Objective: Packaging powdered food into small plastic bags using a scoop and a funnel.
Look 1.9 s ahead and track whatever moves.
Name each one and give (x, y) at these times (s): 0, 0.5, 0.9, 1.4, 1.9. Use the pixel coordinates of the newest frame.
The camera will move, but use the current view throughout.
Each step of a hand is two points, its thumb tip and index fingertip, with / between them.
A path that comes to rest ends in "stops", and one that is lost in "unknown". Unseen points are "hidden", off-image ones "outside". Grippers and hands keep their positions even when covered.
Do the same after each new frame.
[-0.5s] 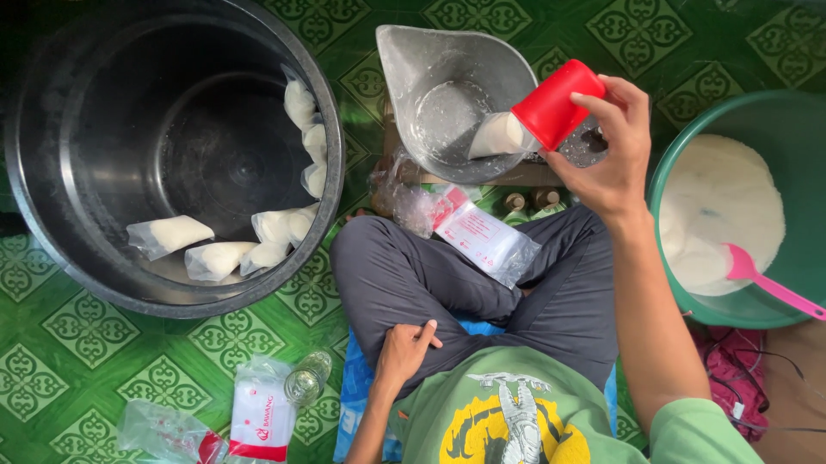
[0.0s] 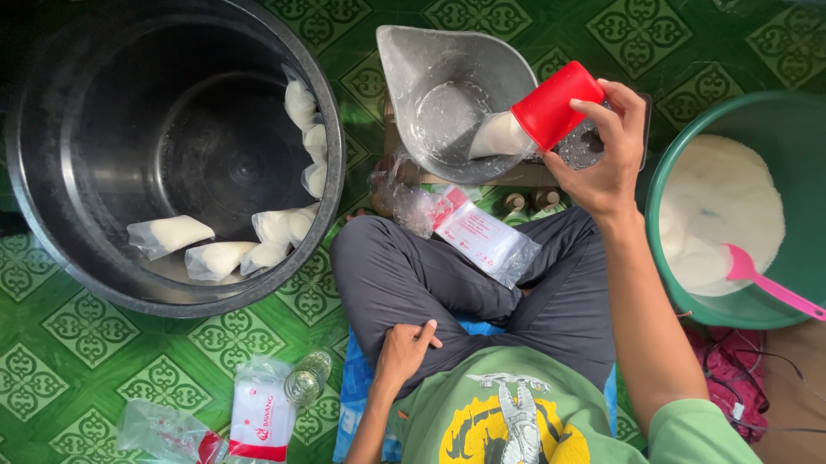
red plastic cup: (558, 106) (579, 110) (699, 145) (736, 237) (737, 243)
left hand: (434, 326)/(434, 346) (437, 324)/(438, 347) (441, 322)/(442, 345) (426, 316)/(425, 344) (414, 313)/(413, 342)
right hand: (547, 150)/(574, 102) (577, 149)/(618, 95) (705, 178)/(747, 135) (708, 259)/(745, 233) (729, 255)/(769, 242)

